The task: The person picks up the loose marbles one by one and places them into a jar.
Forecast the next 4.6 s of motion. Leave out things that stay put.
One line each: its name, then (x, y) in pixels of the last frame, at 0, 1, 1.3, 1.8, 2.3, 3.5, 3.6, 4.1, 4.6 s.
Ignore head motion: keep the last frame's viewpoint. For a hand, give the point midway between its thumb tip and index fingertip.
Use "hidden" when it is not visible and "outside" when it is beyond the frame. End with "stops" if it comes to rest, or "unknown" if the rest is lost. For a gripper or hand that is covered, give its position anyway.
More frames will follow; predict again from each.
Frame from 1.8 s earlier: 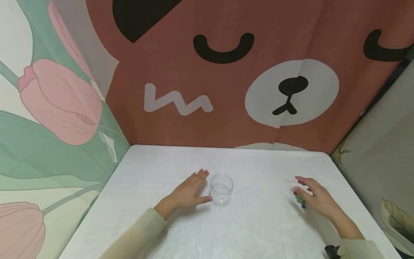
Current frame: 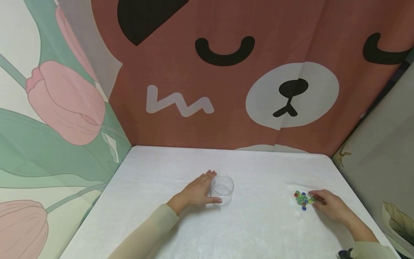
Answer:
pale green glass marble: (310, 199) (312, 199) (313, 197) (306, 192) (292, 188) (259, 181) (257, 181) (243, 179) (230, 181)
right hand: (314, 199) (314, 199) (315, 197) (307, 192) (293, 189) (261, 183) (258, 182) (244, 181) (230, 183)

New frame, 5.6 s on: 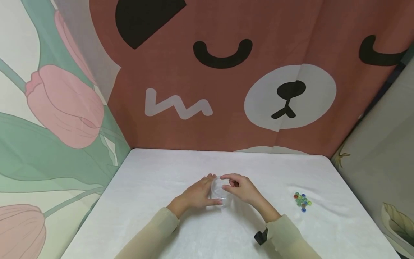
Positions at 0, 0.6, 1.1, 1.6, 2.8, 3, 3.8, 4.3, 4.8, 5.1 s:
right hand: (223, 184) (226, 182) (236, 181) (246, 181) (270, 182) (277, 183) (303, 186) (309, 191) (310, 199) (309, 199)

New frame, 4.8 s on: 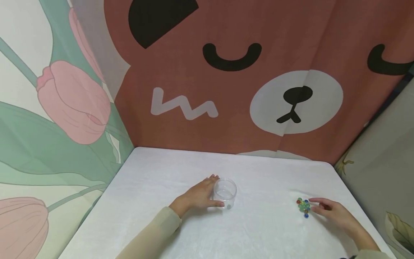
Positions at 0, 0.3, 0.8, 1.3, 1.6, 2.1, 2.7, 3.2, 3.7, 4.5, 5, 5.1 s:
yellow-green glass marble: (312, 208) (312, 207) (312, 206) (313, 206) (311, 202) (305, 197) (290, 193) (278, 191) (266, 188) (251, 186) (241, 185) (239, 186)
right hand: (312, 204) (312, 205) (313, 207) (314, 206) (313, 203) (306, 199) (291, 194) (279, 192) (267, 190) (252, 188) (242, 188) (240, 188)

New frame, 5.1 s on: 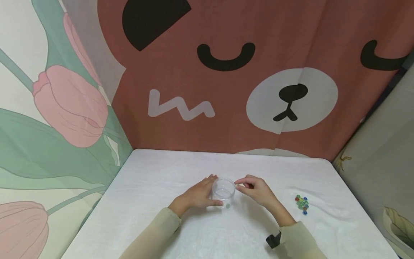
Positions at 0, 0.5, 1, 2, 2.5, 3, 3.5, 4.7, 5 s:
yellow-green glass marble: (236, 185) (230, 185) (227, 188) (221, 195) stops
right hand: (237, 187) (231, 187) (229, 186) (248, 189) (263, 190) (280, 191) (296, 192) (305, 198) (306, 198)

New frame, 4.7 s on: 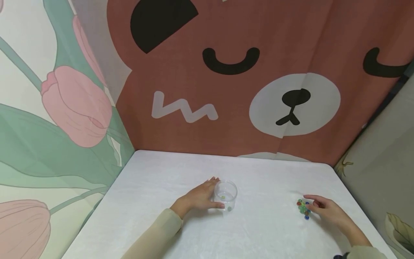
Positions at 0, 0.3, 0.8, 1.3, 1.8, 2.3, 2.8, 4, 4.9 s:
blue glass marble: (307, 203) (307, 203) (308, 202) (307, 201) (307, 200) (305, 196) (296, 192) (263, 187) (238, 186)
right hand: (307, 202) (307, 202) (308, 202) (308, 202) (309, 200) (307, 196) (297, 193) (265, 188) (240, 187)

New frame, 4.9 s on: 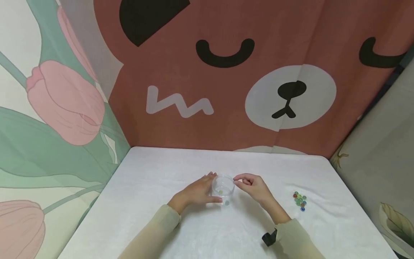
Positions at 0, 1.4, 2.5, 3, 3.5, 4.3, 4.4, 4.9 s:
right hand: (236, 182) (228, 181) (254, 182) (271, 185) (291, 190) (304, 194) stops

